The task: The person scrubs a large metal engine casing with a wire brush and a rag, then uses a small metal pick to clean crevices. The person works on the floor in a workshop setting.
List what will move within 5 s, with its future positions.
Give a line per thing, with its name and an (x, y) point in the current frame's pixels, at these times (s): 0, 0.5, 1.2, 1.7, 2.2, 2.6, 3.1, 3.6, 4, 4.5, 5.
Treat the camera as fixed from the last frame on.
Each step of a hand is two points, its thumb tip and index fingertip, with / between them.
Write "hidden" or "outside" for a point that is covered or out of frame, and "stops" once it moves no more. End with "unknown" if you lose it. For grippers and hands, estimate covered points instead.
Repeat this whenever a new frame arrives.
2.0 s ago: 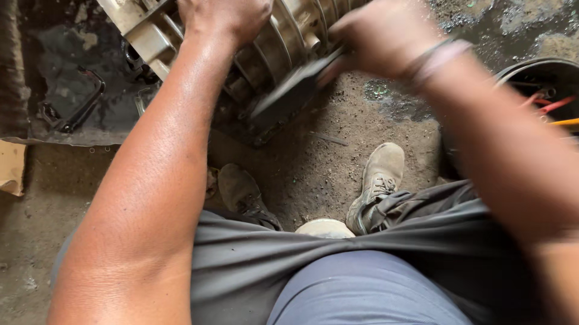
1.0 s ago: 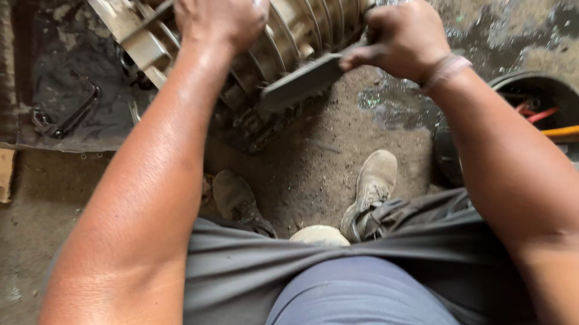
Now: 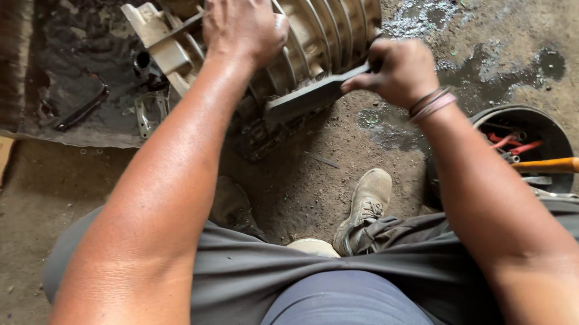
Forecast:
gray wire brush: (324, 90) (330, 81) (309, 116) (317, 128) (322, 119) (355, 100) (337, 111) (361, 129) (357, 115) (328, 125) (356, 124)
ribbed metal engine casing: (262, 59) (269, 49) (265, 53) (277, 58) (282, 56) (282, 56) (282, 52) (268, 50) (258, 59) (259, 46) (259, 50)
left hand: (271, 13)/(260, 12) (274, 11)/outside (285, 14)/outside (280, 18)/(271, 2) (274, 14)/(274, 1) (270, 15)/outside (273, 14)/outside outside outside (283, 5)/outside (288, 9)/outside
right hand: (338, 90)/(368, 75) (341, 88)/(372, 67) (344, 104)/(367, 87) (334, 122)/(356, 108) (338, 107)/(363, 88) (365, 96)/(395, 80) (359, 105)/(388, 87) (374, 130)/(391, 128) (372, 129)/(377, 132) (311, 154)/(328, 148) (332, 136)/(336, 136)

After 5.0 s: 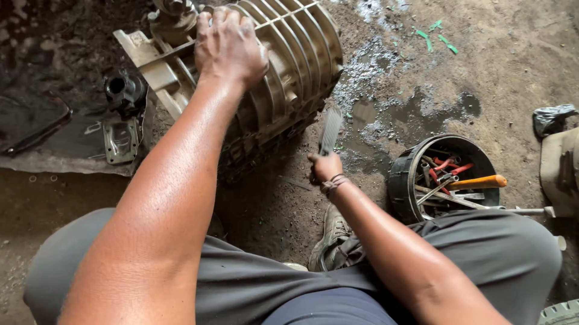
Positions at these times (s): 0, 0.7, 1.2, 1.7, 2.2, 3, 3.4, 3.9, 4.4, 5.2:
gray wire brush: (327, 140) (348, 141) (349, 104) (355, 98) (323, 130) (347, 111) (339, 91) (335, 96) (333, 91) (349, 95)
ribbed metal engine casing: (240, 74) (249, 76) (261, 71) (259, 71) (260, 66) (251, 70) (249, 67) stops
left hand: (266, 40)/(242, 22) (265, 38)/(248, 22) (262, 43)/(254, 33) (257, 42)/(251, 29) (268, 38)/(256, 25) (275, 35)/(251, 22) (261, 36)/(249, 26) (274, 35)/(249, 23) stops
right hand: (306, 152)/(310, 152) (332, 151)/(333, 152) (326, 113)/(323, 117) (332, 108)/(328, 113) (302, 148)/(314, 145) (335, 130)/(342, 133) (325, 92)/(307, 115) (327, 93)/(308, 109) (322, 92)/(308, 117) (340, 101)/(334, 117)

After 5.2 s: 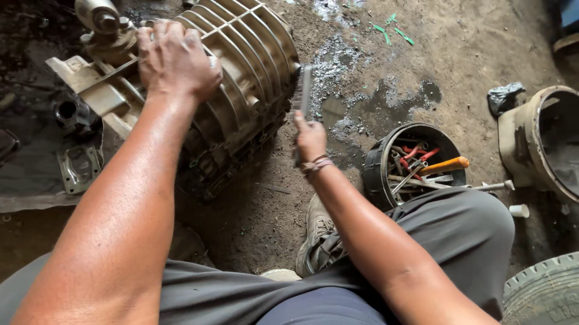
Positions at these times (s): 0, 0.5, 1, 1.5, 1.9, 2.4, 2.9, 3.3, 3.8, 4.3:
gray wire brush: (303, 104) (270, 137) (282, 186) (275, 212) (272, 208) stops
thin flat metal pick: (274, 189) (274, 189) (274, 189) (274, 189) (274, 189) (274, 189) (274, 187) (306, 122) (316, 117) (322, 74)
ribbed metal engine casing: (194, 90) (194, 86) (200, 90) (208, 87) (213, 87) (217, 80) (218, 77) (210, 82) (212, 81) (214, 76)
left hand: (205, 53)/(187, 45) (200, 52)/(182, 43) (202, 40)/(191, 36) (191, 52)/(191, 32) (195, 55)/(200, 34) (194, 54)/(195, 42) (199, 51)/(199, 39) (193, 47)/(194, 38) (194, 42)/(194, 30) (194, 41)/(193, 32)
right hand: (297, 109)/(295, 125) (255, 151)/(262, 158) (294, 199)/(295, 192) (282, 205)/(282, 205) (286, 187)/(286, 188) (287, 184)/(286, 186) (285, 185)/(284, 187) (316, 117)/(314, 121) (308, 122)/(306, 128) (328, 89)/(323, 94)

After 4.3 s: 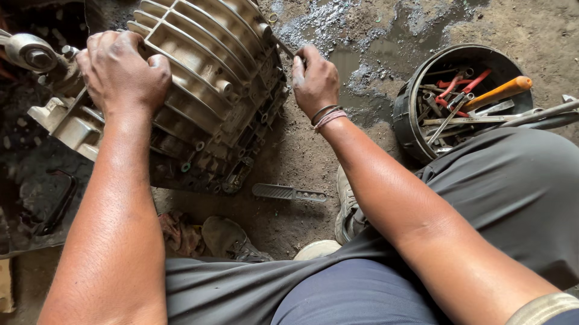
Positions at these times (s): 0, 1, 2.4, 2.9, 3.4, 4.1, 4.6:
thin flat metal pick: (284, 48) (278, 42) (282, 124) (289, 126) (286, 133) stops
ribbed metal engine casing: (176, 92) (178, 90) (188, 84) (180, 85) (182, 89) (180, 90) (184, 94)
left hand: (141, 67)/(140, 57) (143, 67)/(140, 54) (153, 72)/(143, 53) (146, 67)/(139, 53) (152, 60)/(142, 53) (149, 61)/(139, 52) (154, 57)/(146, 56)
right hand: (300, 60)/(298, 66) (294, 58)/(288, 59) (291, 136)/(287, 125) (296, 136)/(295, 132) (295, 140)/(295, 134) (297, 143)/(297, 139) (297, 144)/(298, 139)

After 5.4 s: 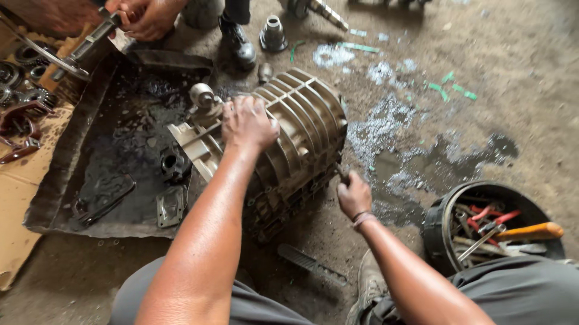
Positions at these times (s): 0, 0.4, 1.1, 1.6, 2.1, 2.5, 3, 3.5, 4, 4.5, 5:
thin flat metal pick: (341, 173) (349, 87) (335, 101) (328, 87) (326, 95) (326, 104) (333, 106) (340, 119) (332, 136) (324, 138) (318, 138)
ribbed metal engine casing: (270, 153) (268, 151) (283, 153) (287, 153) (278, 161) (276, 165) (258, 139) (261, 131) (267, 130) (268, 134) (263, 130)
left hand: (273, 116)/(257, 106) (281, 137)/(264, 114) (298, 151)/(274, 127) (302, 150)/(279, 124) (241, 116)/(213, 107) (237, 118)/(216, 112) (232, 90)/(218, 78) (229, 86)/(219, 72) (226, 84)/(216, 76) (221, 83)/(211, 79) (223, 82)/(211, 80)
right hand: (342, 183)/(345, 180) (354, 95)/(359, 93) (338, 105)/(344, 109) (325, 93)/(334, 96) (322, 98)/(330, 104) (323, 105)/(330, 103) (336, 112)/(335, 108) (349, 128)/(350, 111) (346, 146)/(342, 141) (338, 153)/(327, 138) (331, 150)/(329, 154)

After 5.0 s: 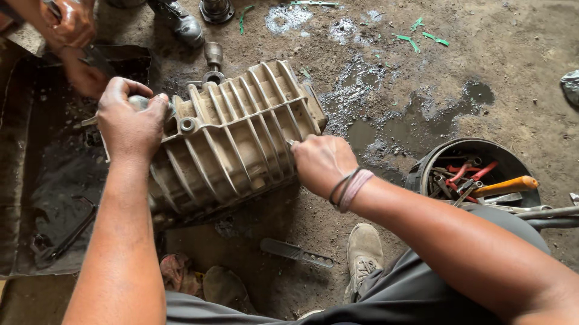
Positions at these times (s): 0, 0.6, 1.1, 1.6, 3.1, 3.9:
thin flat metal pick: (290, 143) (284, 136) (286, 147) (283, 139) (282, 137) (282, 134)
ribbed metal engine casing: (226, 144) (223, 149) (219, 149) stops
right hand: (307, 155)/(306, 158) (305, 148)/(293, 144) (301, 155)/(298, 157) (301, 148)/(290, 144) (295, 148)/(292, 147) (302, 141)/(293, 137)

